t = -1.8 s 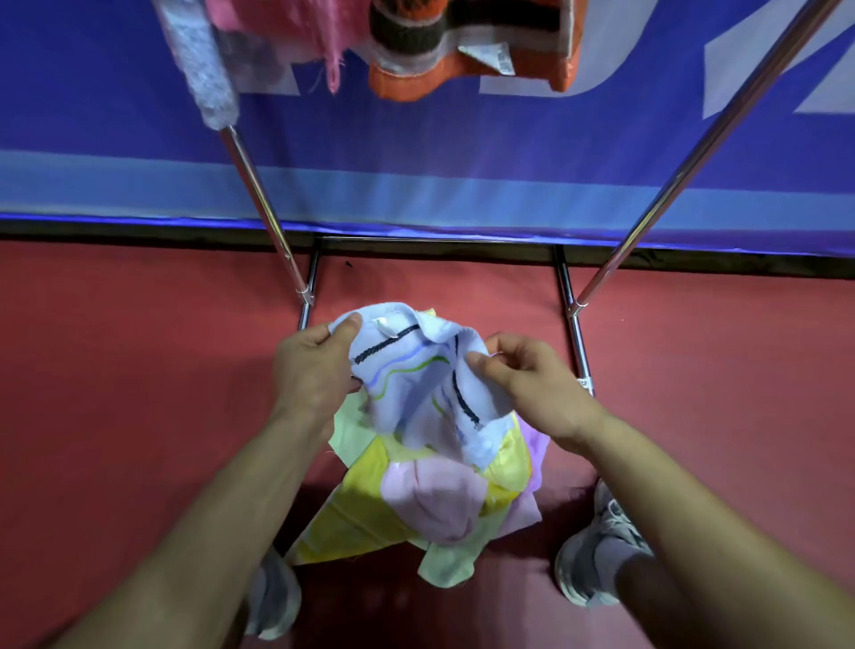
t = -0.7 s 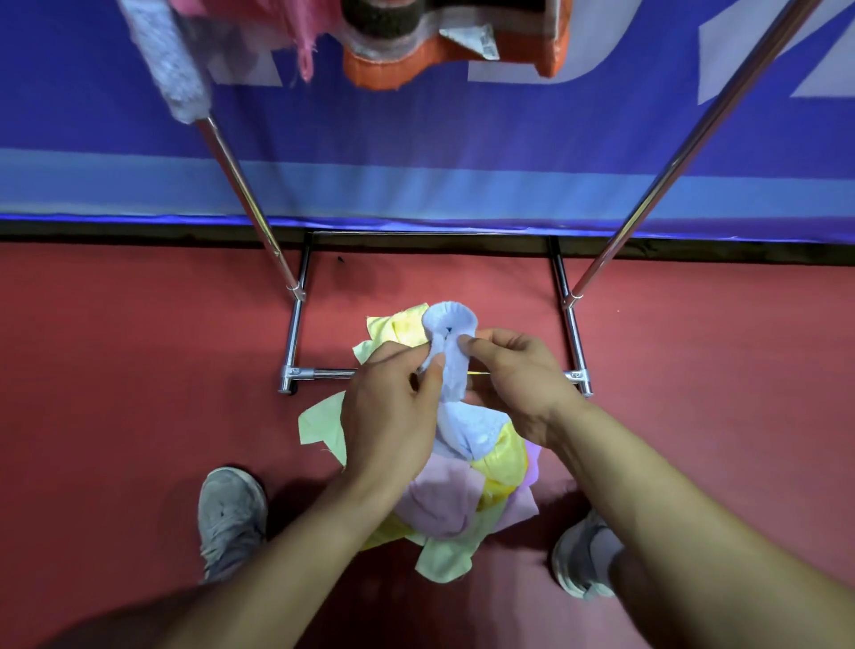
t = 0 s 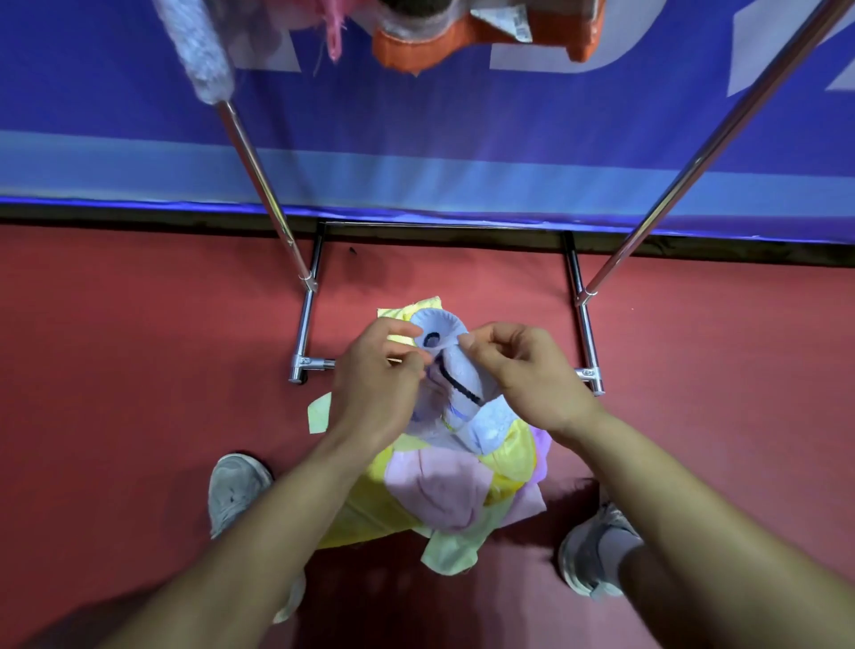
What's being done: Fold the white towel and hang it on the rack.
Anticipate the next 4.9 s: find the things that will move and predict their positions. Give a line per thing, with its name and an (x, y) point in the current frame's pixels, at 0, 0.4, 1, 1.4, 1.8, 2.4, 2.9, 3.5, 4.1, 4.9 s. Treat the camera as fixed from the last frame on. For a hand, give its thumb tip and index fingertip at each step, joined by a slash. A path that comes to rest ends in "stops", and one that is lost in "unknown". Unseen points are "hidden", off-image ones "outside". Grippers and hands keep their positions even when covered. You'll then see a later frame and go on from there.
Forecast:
white towel with black, blue and green stripes: (452, 381) (447, 397) (450, 378) (520, 363) hidden hidden hidden hidden hidden outside
left hand: (413, 362)/(429, 338) (430, 386)/(422, 292) (420, 326)/(419, 332) (493, 188)/(416, 252) unknown
right hand: (461, 337)/(456, 359) (462, 347)/(457, 372) (494, 351)/(506, 357) (681, 179)/(677, 194) unknown

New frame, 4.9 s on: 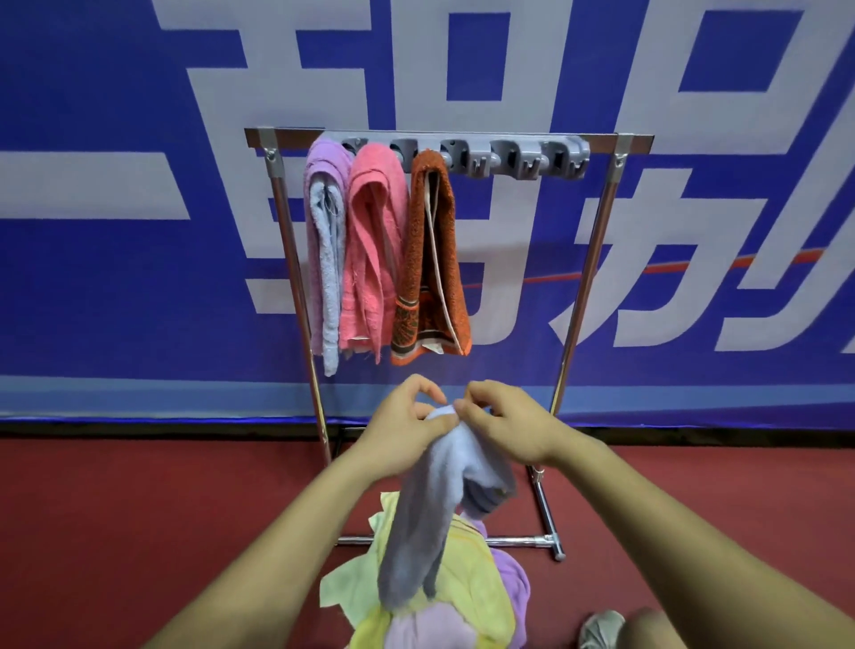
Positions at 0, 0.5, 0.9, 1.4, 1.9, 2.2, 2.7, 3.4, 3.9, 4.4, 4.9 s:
white towel with black, blue and green stripes: (441, 482) (453, 440) (442, 461) (456, 417) (459, 313) (451, 229) (419, 238) (436, 258) (433, 272) (425, 274) (423, 275)
left hand: (452, 414)/(444, 405) (425, 426)/(422, 436) (459, 384)/(459, 391) (422, 396)/(426, 402) (433, 250)/(440, 256) (403, 124)/(409, 145) (400, 140)/(400, 142) (425, 161)/(442, 161) (422, 158)/(450, 158) (426, 155)/(430, 147) (430, 134)/(430, 141)
right hand: (457, 399)/(476, 420) (516, 337)/(537, 362) (467, 394)/(465, 406) (478, 336)/(473, 348) (490, 219)/(481, 233) (476, 124)/(468, 140) (459, 152)/(454, 138) (443, 166)/(438, 144) (446, 166)/(439, 147) (439, 165)/(436, 148) (439, 162)/(437, 149)

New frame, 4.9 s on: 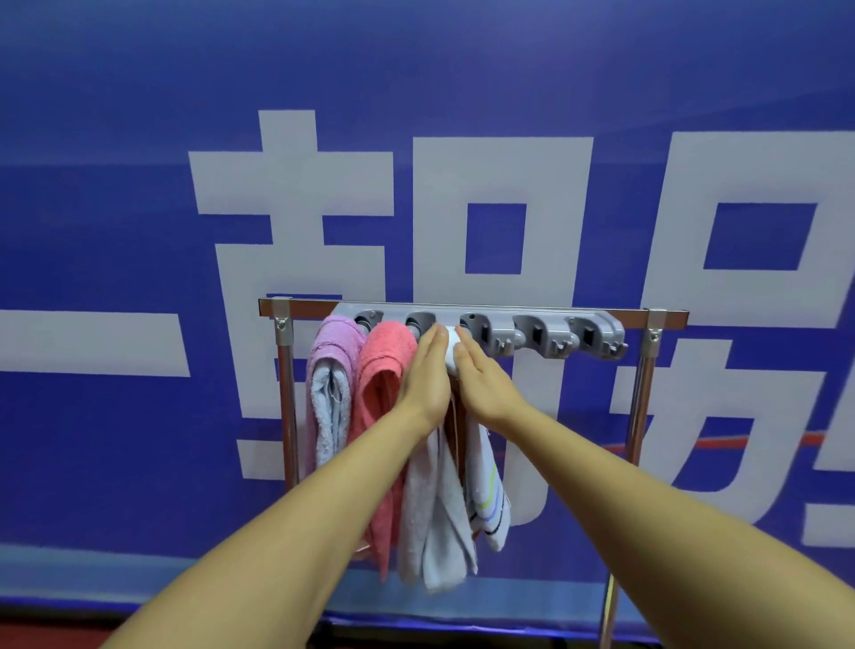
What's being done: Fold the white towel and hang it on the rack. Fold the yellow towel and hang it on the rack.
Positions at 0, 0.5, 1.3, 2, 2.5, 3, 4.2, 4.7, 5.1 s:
white towel with black, blue and green stripes: (438, 468) (445, 474) (428, 606) stops
left hand: (450, 324)/(449, 323) (440, 362)/(440, 344) outside/(428, 600) outside outside outside outside outside outside
right hand: (459, 345)/(456, 327) (474, 362)/(469, 341) (465, 624)/(465, 578) outside outside outside outside outside outside

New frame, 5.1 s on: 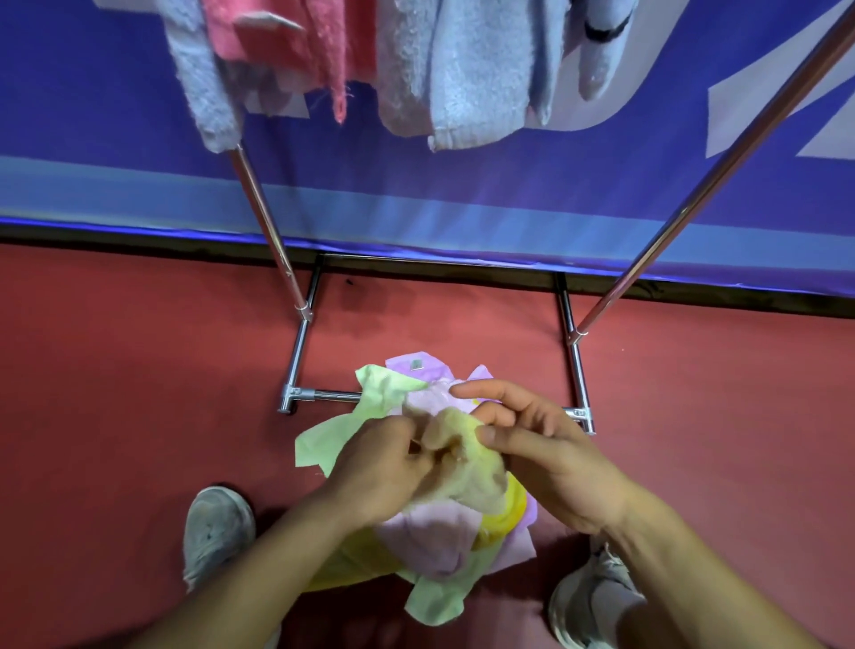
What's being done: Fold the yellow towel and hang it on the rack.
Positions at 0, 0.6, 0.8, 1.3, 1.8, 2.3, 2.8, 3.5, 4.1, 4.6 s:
pale yellow towel with orange and red stripes: (461, 462) (475, 444) (484, 460) (483, 438) (471, 433) (439, 432) (424, 442) (440, 456) (466, 438) (452, 420)
left hand: (442, 450)/(443, 439) (485, 483)/(511, 472) (457, 472)/(485, 446) (441, 450)/(438, 437) (427, 406)/(406, 434) (427, 413)/(430, 391) (382, 420)/(388, 394) (390, 409)/(376, 405) (410, 422)/(410, 417) (394, 364)/(378, 387)
right hand: (475, 435)/(452, 397) (465, 417)/(455, 423) (472, 416)/(465, 426) (531, 385)/(517, 395) (544, 360)/(539, 386) (454, 428)/(433, 432) (441, 446)/(418, 431) (452, 430)/(442, 428) (516, 388)/(508, 377) (512, 375)/(510, 383)

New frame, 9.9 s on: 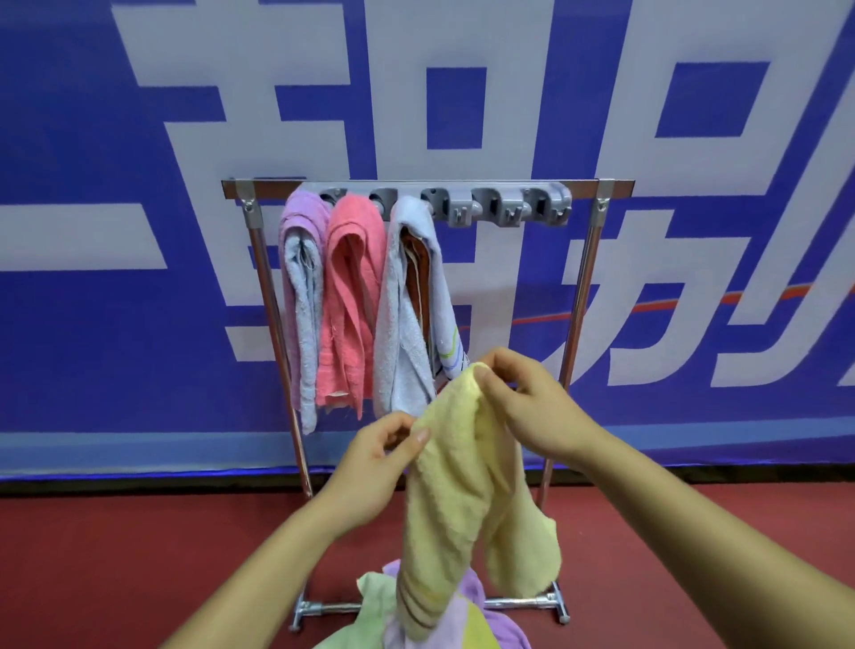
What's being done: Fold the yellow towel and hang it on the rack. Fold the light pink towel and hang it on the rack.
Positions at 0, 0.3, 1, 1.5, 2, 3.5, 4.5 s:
pale yellow towel with orange and red stripes: (465, 482) (475, 418) (488, 290) (470, 309) (464, 308) (462, 336) hidden
left hand: (428, 432)/(428, 448) (461, 331)/(464, 340) (451, 178)/(454, 196) (439, 206)/(435, 206) (450, 221)/(443, 218) (399, 524)/(392, 494) outside
right hand: (477, 366)/(478, 388) (507, 308)/(498, 322) (501, 177)/(496, 172) (499, 222)/(488, 224) (474, 243)/(470, 216) (426, 497)/(427, 475) outside

